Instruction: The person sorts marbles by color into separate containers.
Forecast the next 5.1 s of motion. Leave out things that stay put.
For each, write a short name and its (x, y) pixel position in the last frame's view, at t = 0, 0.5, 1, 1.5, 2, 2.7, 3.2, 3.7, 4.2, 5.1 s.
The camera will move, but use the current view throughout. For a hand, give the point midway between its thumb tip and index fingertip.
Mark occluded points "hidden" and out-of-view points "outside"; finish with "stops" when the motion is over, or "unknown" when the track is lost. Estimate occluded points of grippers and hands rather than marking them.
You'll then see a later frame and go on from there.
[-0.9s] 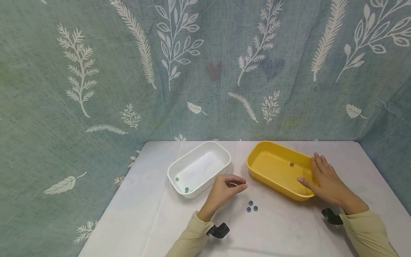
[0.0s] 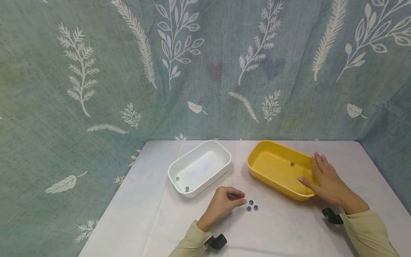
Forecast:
blue glass marble: (249, 208) (249, 208) (250, 208) (249, 207) (246, 194) (249, 179) (253, 171) (261, 165) (266, 163) (272, 163)
left hand: (238, 198) (241, 204) (243, 207) (242, 207) (239, 195) (243, 180) (246, 171) (253, 165) (259, 163) (264, 163)

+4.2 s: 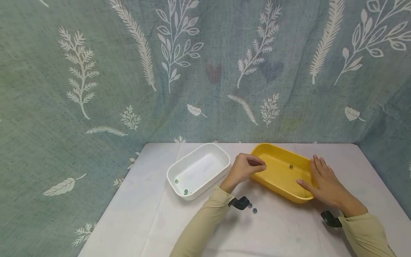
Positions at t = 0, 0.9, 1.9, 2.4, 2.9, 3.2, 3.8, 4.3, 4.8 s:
blue glass marble: (265, 166) (271, 165) (283, 187) (283, 187) hidden hidden hidden hidden hidden
left hand: (258, 165) (263, 165) (250, 165) (244, 180) (243, 188) (244, 194) (241, 198) (243, 204) (244, 204)

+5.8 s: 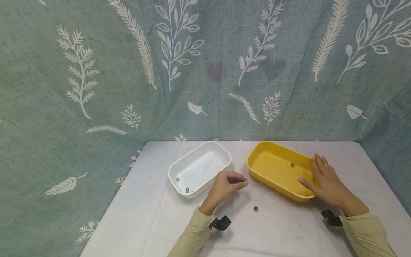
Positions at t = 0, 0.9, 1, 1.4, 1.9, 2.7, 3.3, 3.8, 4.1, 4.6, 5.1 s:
blue glass marble: (247, 181) (255, 164) (257, 163) (261, 161) (266, 160) (270, 161) (280, 180) (280, 180) (280, 180) hidden hidden
left hand: (239, 182) (248, 164) (249, 163) (253, 161) (258, 160) (262, 161) (262, 159) (260, 158) (255, 159) (246, 169) (243, 185)

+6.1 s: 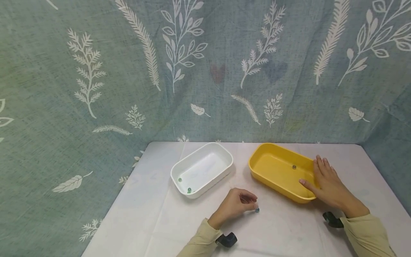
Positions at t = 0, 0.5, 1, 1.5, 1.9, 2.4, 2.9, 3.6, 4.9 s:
blue glass marble: (258, 210) (259, 208) (259, 209) (256, 205) (254, 197) (254, 186) (258, 176) (267, 168) (274, 169)
left hand: (249, 202) (252, 208) (252, 210) (249, 204) (247, 197) (246, 186) (251, 177) (260, 169) (267, 169)

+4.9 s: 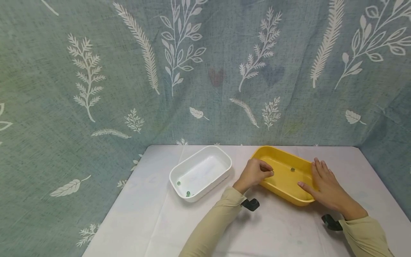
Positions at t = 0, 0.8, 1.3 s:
blue glass marble: (272, 171) (282, 184) (282, 184)
left hand: (265, 172) (266, 168) (259, 165)

